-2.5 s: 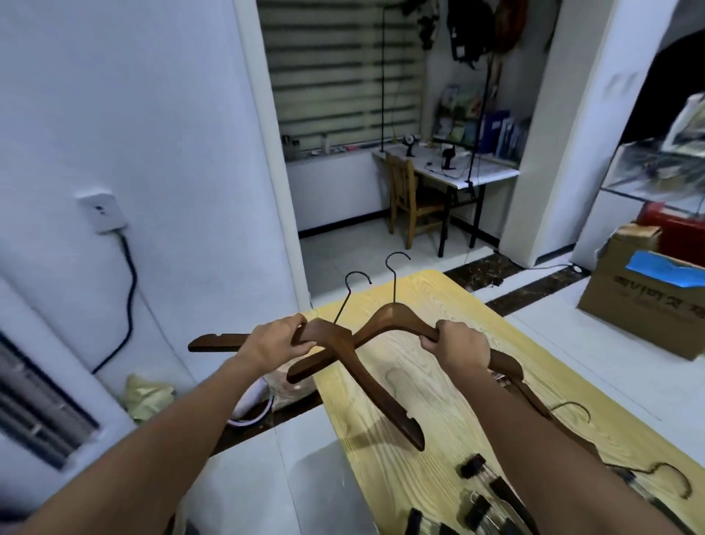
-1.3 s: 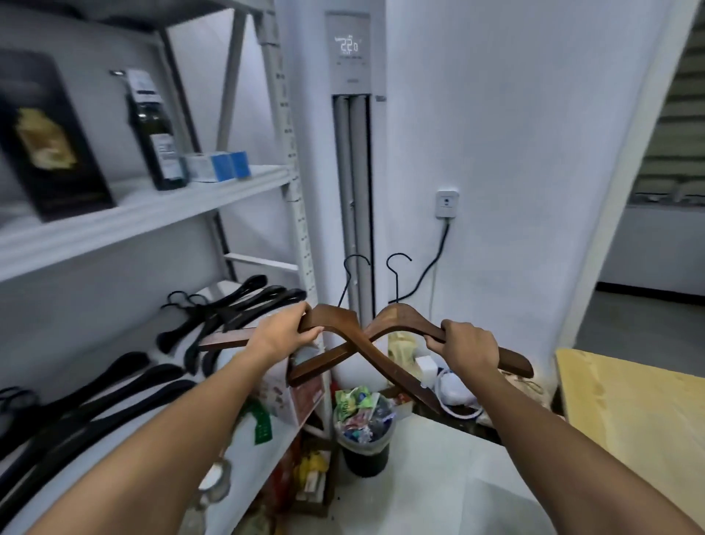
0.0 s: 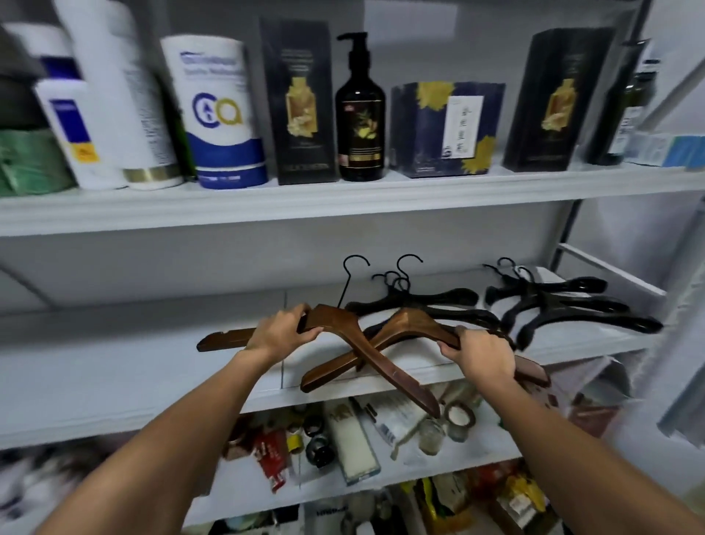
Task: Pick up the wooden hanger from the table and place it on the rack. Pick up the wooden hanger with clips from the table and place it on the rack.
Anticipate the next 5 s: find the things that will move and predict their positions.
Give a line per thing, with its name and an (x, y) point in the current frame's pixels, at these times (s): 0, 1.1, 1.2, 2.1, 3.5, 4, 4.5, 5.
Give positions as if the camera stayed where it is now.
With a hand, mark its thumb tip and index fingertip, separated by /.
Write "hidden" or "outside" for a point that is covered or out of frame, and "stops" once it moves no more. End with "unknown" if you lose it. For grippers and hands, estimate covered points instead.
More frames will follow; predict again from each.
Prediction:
brown wooden hanger: (334, 320) (249, 318) (242, 313) (221, 317) (265, 331) (275, 328) (275, 328) hidden
brown wooden hanger: (409, 321) (302, 307) (293, 305) (266, 317) (274, 317) (274, 317) (274, 317) hidden
left hand: (322, 326)/(309, 309) (237, 323)/(225, 312) (230, 317)/(219, 307) (209, 321)/(201, 311) (245, 345)/(237, 324) (266, 316)/(275, 292) (390, 319)/(402, 295) (637, 417)/(662, 386)
right hand: (437, 342)/(458, 339) (323, 318)/(339, 320) (313, 315)/(328, 317) (300, 321)/(299, 315) (287, 341)/(298, 319) (293, 317)/(292, 295) (420, 322)/(423, 296) (704, 468)/outside

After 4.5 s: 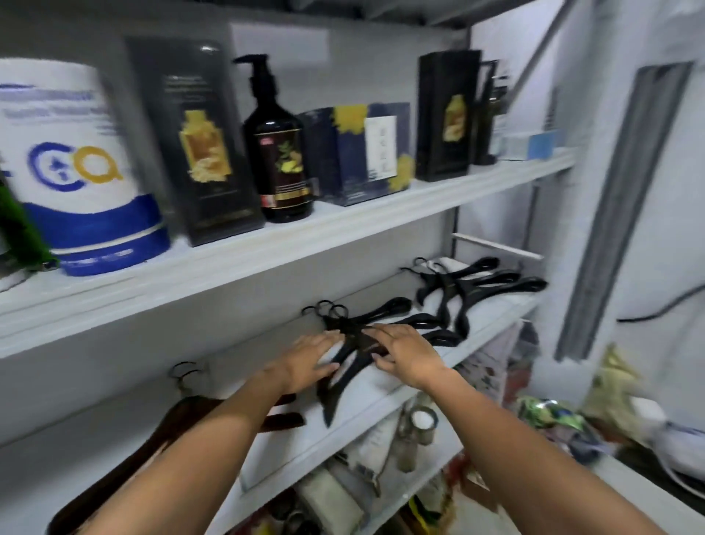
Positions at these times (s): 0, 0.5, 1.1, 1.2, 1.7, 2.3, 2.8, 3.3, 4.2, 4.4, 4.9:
left hand: (339, 360)/(342, 329) (568, 366)/(571, 334) outside outside outside unknown
right hand: (371, 352)/(364, 324) (621, 388)/(611, 354) outside outside unknown

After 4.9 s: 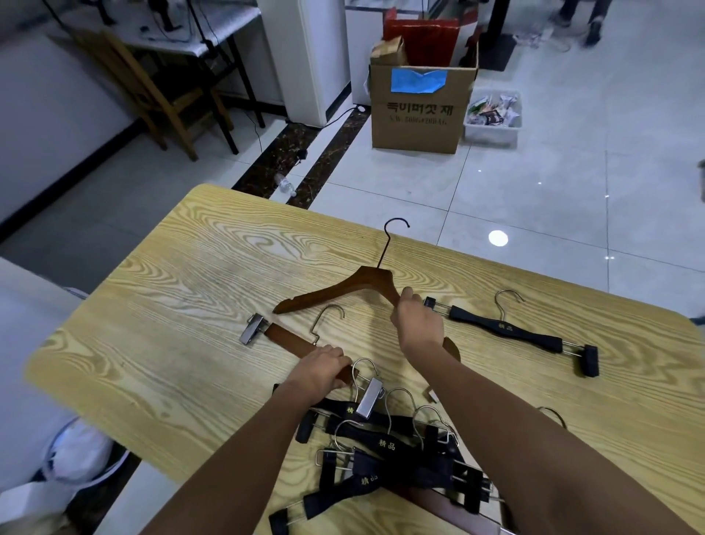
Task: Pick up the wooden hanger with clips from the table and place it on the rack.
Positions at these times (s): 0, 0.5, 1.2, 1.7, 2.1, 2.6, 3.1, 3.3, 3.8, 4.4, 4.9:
flat brown wooden hanger: (373, 278) (377, 257) (395, 297) (387, 276) (392, 269) (378, 252) (354, 245) (361, 273) (316, 297) (313, 303) (310, 302)
wooden hanger with metal clips: (308, 352) (312, 362) (312, 362) (315, 353) (311, 344) (302, 339) (280, 339) (274, 352) (281, 361) (289, 358) (293, 358)
left hand: (346, 379)/(352, 354) (332, 332)/(340, 304) (359, 391)/(366, 361) (324, 371)/(335, 336) (316, 355)/(326, 328) (317, 350)/(312, 327) (297, 348)/(293, 324) (295, 358)/(288, 334) (303, 366)/(294, 345) (311, 363)/(301, 344) (314, 363)/(310, 344)
right hand: (412, 309)/(408, 301) (409, 290)/(424, 284) (433, 335)/(448, 335) (421, 306)/(435, 308) (421, 296)/(434, 300) (411, 279)/(423, 283) (389, 276)/(403, 280) (390, 306)/(406, 310) (366, 347)/(360, 328) (364, 342)/(356, 327) (362, 341)/(355, 325)

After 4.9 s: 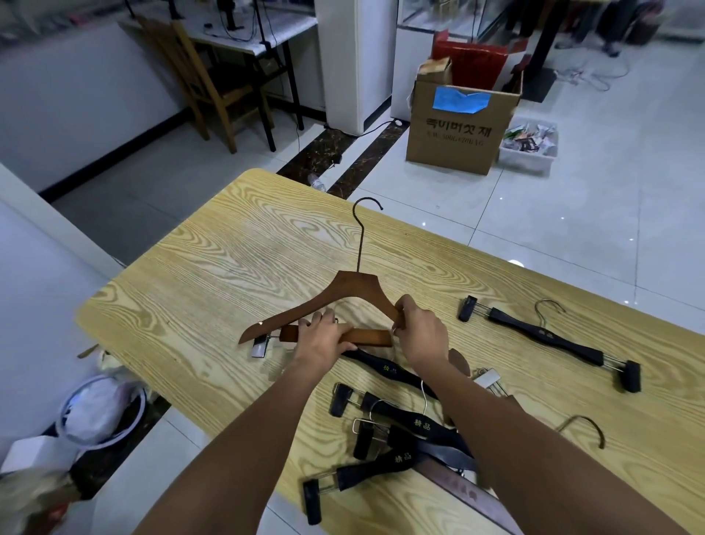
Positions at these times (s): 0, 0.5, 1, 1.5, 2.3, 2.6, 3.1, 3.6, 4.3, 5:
flat brown wooden hanger: (357, 283) (361, 271) (345, 241) (267, 219) hidden hidden hidden hidden hidden hidden
wooden hanger with metal clips: (334, 335) (322, 332) (275, 319) (189, 367) outside hidden hidden hidden hidden hidden
left hand: (354, 343)/(350, 325) (340, 339)/(333, 320) (302, 323)/(289, 301) (226, 375)/(211, 338) outside unknown
right hand: (405, 326)/(400, 309) (408, 314)/(403, 292) (389, 281)/(406, 272) (337, 267)/(359, 253) unknown

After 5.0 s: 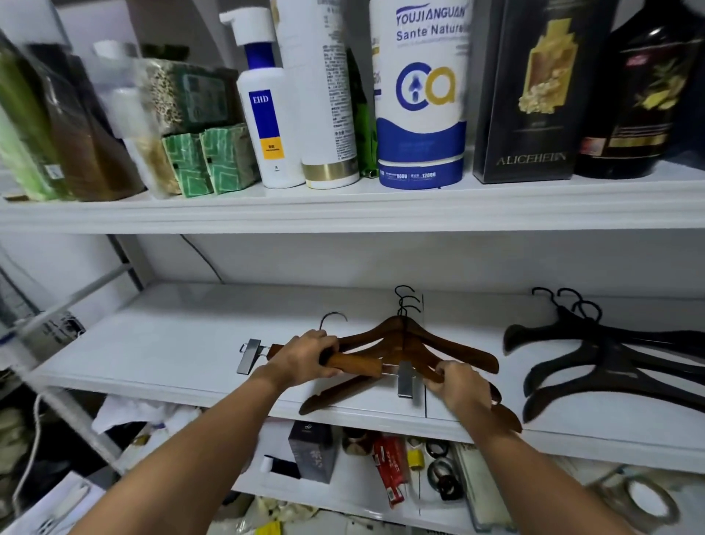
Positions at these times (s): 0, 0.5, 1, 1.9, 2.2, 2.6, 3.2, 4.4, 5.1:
flat brown wooden hanger: (403, 356) (394, 364) (403, 366) (489, 385) (489, 385) (489, 385) (489, 385) (489, 385) hidden
wooden hanger with metal clips: (325, 360) (335, 355) (323, 339) (248, 323) (225, 320) (234, 323) (248, 330) hidden hidden
left hand: (339, 370)/(334, 353) (351, 366)/(344, 349) (341, 350)/(336, 334) (273, 334)/(272, 322) (249, 330)/(247, 319) (255, 332)/(255, 322) (294, 300)/(306, 278) unknown
right hand: (422, 376)/(433, 376) (427, 383)/(436, 379) (415, 376)/(430, 375) (325, 297)/(330, 283) (291, 302)/(297, 288) (295, 307)/(301, 296) (328, 310)/(338, 293) unknown

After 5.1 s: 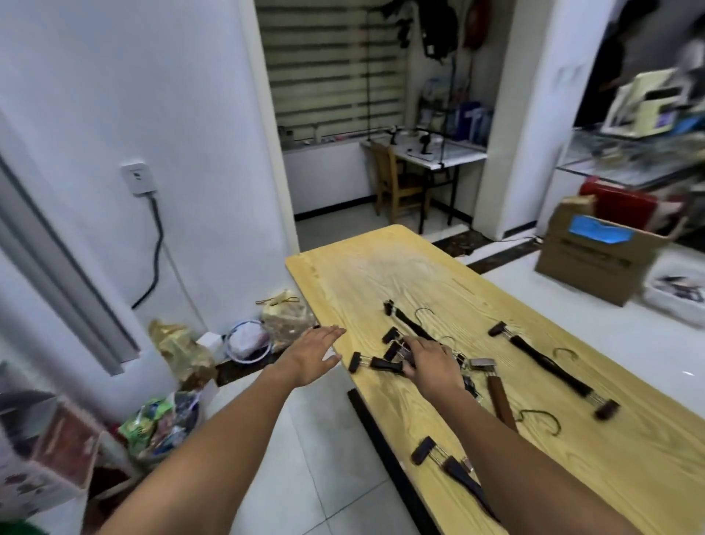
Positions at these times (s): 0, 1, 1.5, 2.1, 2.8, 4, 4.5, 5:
wooden hanger with metal clips: (502, 410) (502, 410) (502, 410) (504, 424) (511, 392) (474, 385) (464, 378) (462, 367)
black hanger with clips: (474, 485) (474, 485) (474, 485) (474, 485) (474, 485) (474, 485) (474, 485) (531, 427)
left hand: (341, 351)/(344, 323) (424, 382)/(436, 364) (462, 380)/(473, 365) (467, 374)/(477, 359) (458, 372)/(470, 358) (470, 375)/(482, 357) (468, 373)/(473, 362) (461, 362)/(461, 352)
right hand: (404, 358)/(405, 331) (475, 371)/(483, 352) (511, 417)/(525, 412) (500, 419)/(517, 421) (508, 392)/(522, 397) (479, 387)/(486, 379) (521, 389)/(534, 382) (528, 425)/(544, 433)

